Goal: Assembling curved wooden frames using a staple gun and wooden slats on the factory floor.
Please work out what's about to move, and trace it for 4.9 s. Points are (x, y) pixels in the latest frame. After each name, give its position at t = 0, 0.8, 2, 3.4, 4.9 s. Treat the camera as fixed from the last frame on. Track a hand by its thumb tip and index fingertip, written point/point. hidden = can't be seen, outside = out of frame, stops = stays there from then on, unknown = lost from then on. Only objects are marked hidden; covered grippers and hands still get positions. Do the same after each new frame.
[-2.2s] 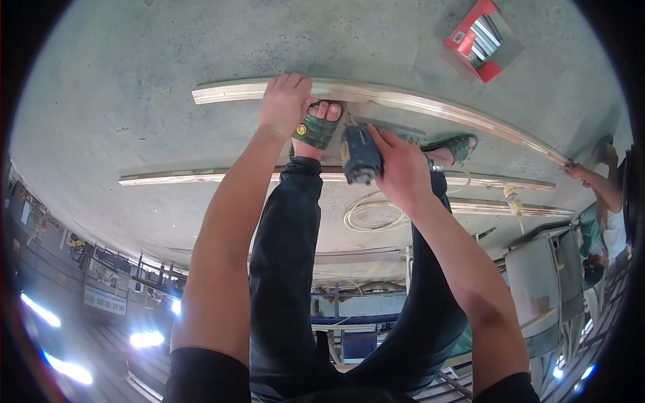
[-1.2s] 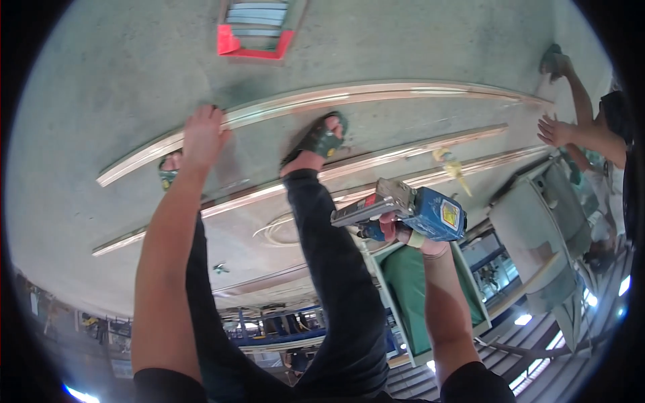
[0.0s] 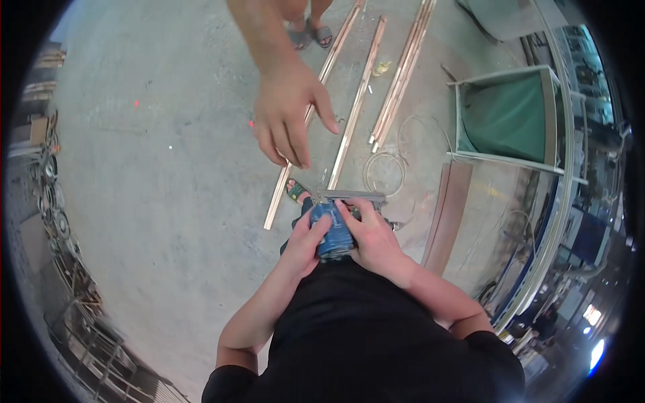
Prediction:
blue pneumatic staple gun: (338, 222) (445, 260) (462, 253) (450, 257) (457, 229)
left hand: (324, 217)/(335, 205) (439, 272)/(442, 232) (473, 260)/(466, 257) (440, 261)/(430, 248) (455, 245)/(449, 230)
right hand: (349, 246)/(342, 203) (472, 280)/(490, 258) (457, 265)/(466, 248) (458, 280)/(459, 262) (444, 261)/(441, 239)

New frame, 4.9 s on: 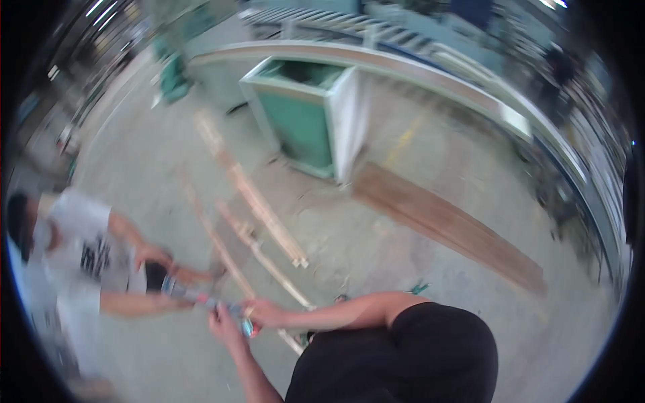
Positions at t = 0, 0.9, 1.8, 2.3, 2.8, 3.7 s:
blue pneumatic staple gun: (207, 300) (220, 301) (260, 323) (305, 345) (304, 334) (306, 289)
small silver strip of staples: (259, 239) (259, 239) (259, 239) (259, 239) (259, 239) (269, 252)
left hand: (220, 304)/(219, 300) (215, 307)/(228, 296) (274, 327)/(271, 322) (316, 347)/(313, 340) (309, 333)/(307, 332) (303, 289)/(307, 289)
right hand: (244, 311)/(238, 303) (290, 309)/(292, 313) (328, 329)/(321, 319) (292, 337)/(299, 338) (286, 258)/(285, 253) (273, 250)/(273, 248)

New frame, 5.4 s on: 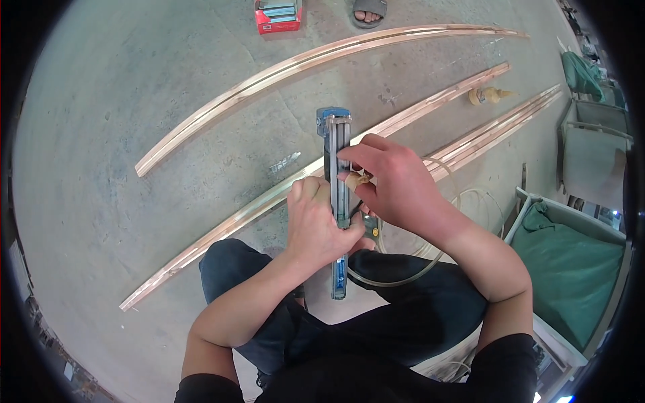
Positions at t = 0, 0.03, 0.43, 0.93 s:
blue pneumatic staple gun: (337, 181) (336, 180) (327, 162) (435, 125)
left hand: (353, 215)/(343, 189) (353, 214)/(343, 189) (353, 202)/(338, 177) (461, 194)/(429, 159)
right hand: (349, 179)/(349, 162) (351, 180)/(348, 163) (373, 206)/(357, 170) (419, 240)/(437, 199)

